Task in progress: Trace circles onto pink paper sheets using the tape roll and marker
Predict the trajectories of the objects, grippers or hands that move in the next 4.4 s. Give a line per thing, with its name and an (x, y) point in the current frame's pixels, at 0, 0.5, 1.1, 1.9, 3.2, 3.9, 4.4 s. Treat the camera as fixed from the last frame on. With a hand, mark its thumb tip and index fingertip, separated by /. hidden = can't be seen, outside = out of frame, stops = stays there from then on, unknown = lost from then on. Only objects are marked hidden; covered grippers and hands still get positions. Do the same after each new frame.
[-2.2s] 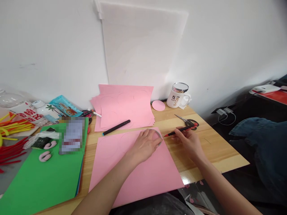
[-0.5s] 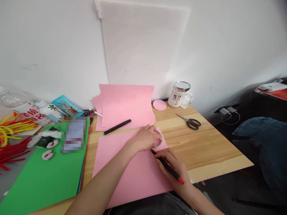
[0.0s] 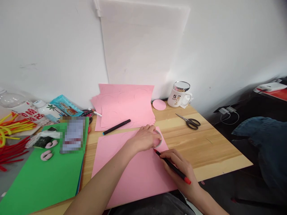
black marker with red ends: (172, 167) (170, 171) (153, 168) (192, 123) (134, 123) (160, 112) (173, 140)
left hand: (154, 144)/(159, 144) (155, 146)/(161, 140) (154, 146)/(161, 139) (147, 145)/(158, 143) (152, 152)/(160, 141) (151, 148)/(158, 141) (153, 144)/(157, 141)
right hand: (165, 162)/(161, 160) (166, 167)/(159, 163) (156, 163)/(143, 159) (181, 127)/(184, 123) (138, 127)/(130, 123) (157, 114)/(158, 109) (172, 140)/(170, 143)

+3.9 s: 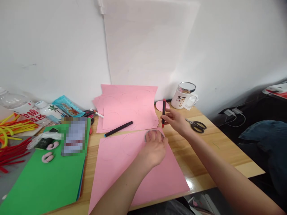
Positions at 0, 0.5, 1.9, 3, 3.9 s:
black marker with red ends: (164, 113) (179, 145) (167, 163) (176, 153) (163, 122)
thin tape roll: (154, 138) (156, 139) (146, 150) (158, 151) (158, 151)
pink paper sheet: (137, 168) (137, 168) (133, 151) stops
left hand: (154, 151)/(162, 144) (157, 147)/(161, 145) (144, 161)/(145, 159) (159, 164)/(154, 160) (164, 161)/(166, 153)
right hand: (161, 116)/(162, 111) (178, 145)/(176, 147) (160, 171)/(157, 159) (169, 154)/(166, 147) (157, 120)/(160, 128)

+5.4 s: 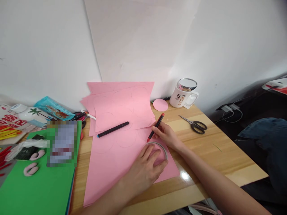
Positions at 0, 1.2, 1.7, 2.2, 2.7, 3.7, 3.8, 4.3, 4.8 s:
black marker with red ends: (156, 127) (154, 128) (162, 128) (185, 144) (195, 156) (194, 201) (194, 206) (186, 206) (194, 195)
left hand: (159, 167)/(167, 162) (161, 167)/(169, 163) (165, 172)/(168, 164) (158, 168)/(168, 167) (164, 168)/(165, 168) (162, 167)/(163, 171) (162, 167)/(162, 171) (162, 165)/(163, 168) (162, 163)/(163, 168)
right hand: (152, 126)/(153, 129) (150, 128)/(152, 130) (156, 127)/(159, 128) (179, 142)/(181, 144) (185, 151)/(182, 152) (179, 190)/(177, 191) (178, 193)/(175, 190) (174, 198)/(167, 192) (181, 190)/(174, 184)

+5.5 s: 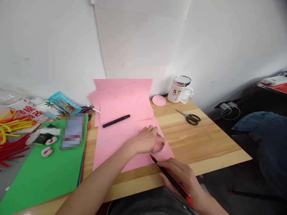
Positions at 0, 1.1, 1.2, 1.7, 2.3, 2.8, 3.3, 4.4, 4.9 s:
black marker with red ends: (171, 180) (178, 179) (192, 166) (154, 116) (134, 132) (141, 119) (157, 118) (150, 114) (152, 113)
thin tape roll: (155, 144) (155, 144) (155, 144) (153, 142) (152, 142) (153, 141) (153, 141) (136, 148) (138, 150)
pink paper sheet: (130, 145) (130, 145) (130, 145) (130, 145) (130, 145) (130, 145) (130, 145) (130, 142) (137, 143)
left hand: (151, 147)/(160, 147) (151, 147)/(161, 147) (152, 146)/(160, 148) (154, 151)/(161, 145) (155, 151)/(161, 145) (154, 156)/(161, 144) (154, 151)/(159, 148) (130, 157)/(130, 156) (134, 161)/(133, 160)
right hand: (163, 173)/(157, 166) (170, 172)/(164, 167) (176, 162)/(174, 160) (150, 118)/(151, 117) (135, 138)/(131, 136) (140, 123)/(139, 122) (153, 119)/(154, 118) (145, 112)/(150, 117) (147, 111)/(151, 115)

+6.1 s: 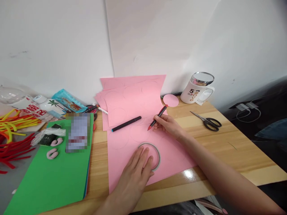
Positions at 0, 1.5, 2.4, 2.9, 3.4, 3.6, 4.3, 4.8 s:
black marker with red ends: (158, 118) (139, 131) (170, 133) (170, 135) (186, 158) (181, 169) (186, 159) (184, 196)
left hand: (149, 170)/(152, 160) (151, 169)/(157, 155) (152, 164)/(156, 165) (154, 165)/(154, 167) (151, 165)/(155, 164) (152, 167)/(157, 162) (153, 167)/(158, 163) (150, 166)/(158, 160)
right hand: (155, 116)/(155, 122) (137, 133)/(141, 132) (168, 134)/(171, 130) (167, 137)/(170, 132) (181, 161)/(182, 155) (177, 174)/(177, 166) (182, 162)/(183, 156) (170, 191)/(179, 194)

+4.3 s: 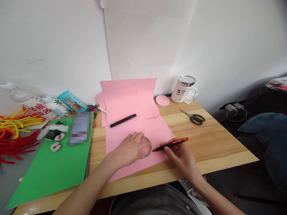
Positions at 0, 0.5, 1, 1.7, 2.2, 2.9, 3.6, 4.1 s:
black marker with red ends: (170, 145) (167, 172) (149, 183) (171, 183) (143, 185) (148, 188) (153, 117) (118, 139)
left hand: (144, 154)/(149, 151) (142, 153)/(149, 149) (140, 153)/(148, 149) (141, 153)/(150, 148) (141, 157)/(151, 148) (141, 157)/(152, 147) (140, 160)/(149, 153) (144, 160)/(151, 147)
right hand: (166, 146)/(169, 143) (157, 170)/(162, 171) (147, 181)/(138, 173) (160, 176)/(158, 175) (136, 178)/(132, 172) (144, 179)/(137, 174) (147, 119)/(151, 118) (119, 145)/(122, 142)

